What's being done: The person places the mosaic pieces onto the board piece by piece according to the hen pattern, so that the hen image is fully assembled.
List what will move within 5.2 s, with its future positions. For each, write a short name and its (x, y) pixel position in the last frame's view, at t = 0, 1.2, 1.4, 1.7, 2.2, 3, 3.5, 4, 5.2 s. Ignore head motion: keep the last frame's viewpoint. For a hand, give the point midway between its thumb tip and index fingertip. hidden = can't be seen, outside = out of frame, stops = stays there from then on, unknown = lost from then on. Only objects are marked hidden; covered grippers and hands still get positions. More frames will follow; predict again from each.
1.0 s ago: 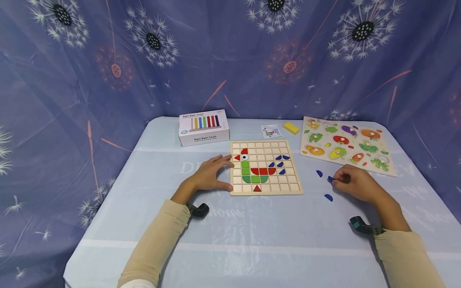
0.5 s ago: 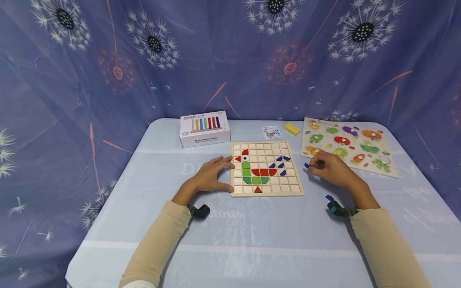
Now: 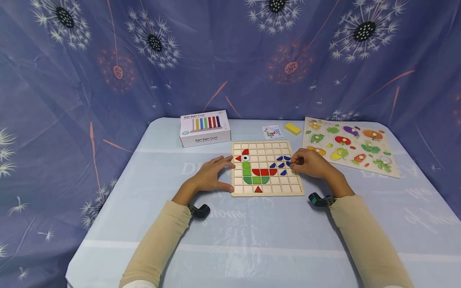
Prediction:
blue semicircle mosaic piece: (321, 174) (321, 174) (321, 174) (321, 174) (321, 174) (320, 175) (319, 175) (318, 173) (290, 171)
right hand: (294, 167) (293, 167) (294, 167) (295, 166) (322, 173) (327, 179) (326, 179) (324, 177) (294, 175)

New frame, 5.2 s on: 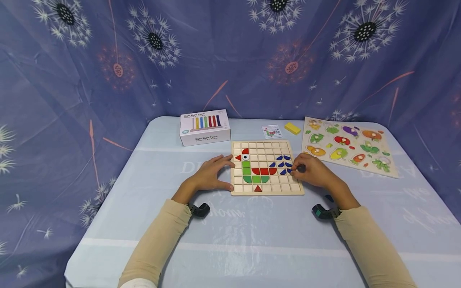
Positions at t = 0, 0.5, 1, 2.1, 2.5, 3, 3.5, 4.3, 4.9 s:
blue semicircle mosaic piece: (329, 198) (329, 198) (329, 198) (328, 202) (324, 191) (324, 187) (324, 186) (304, 177) (292, 178)
right hand: (294, 175) (294, 175) (295, 174) (329, 202) (328, 197) (330, 193) (329, 190) (309, 181) (297, 183)

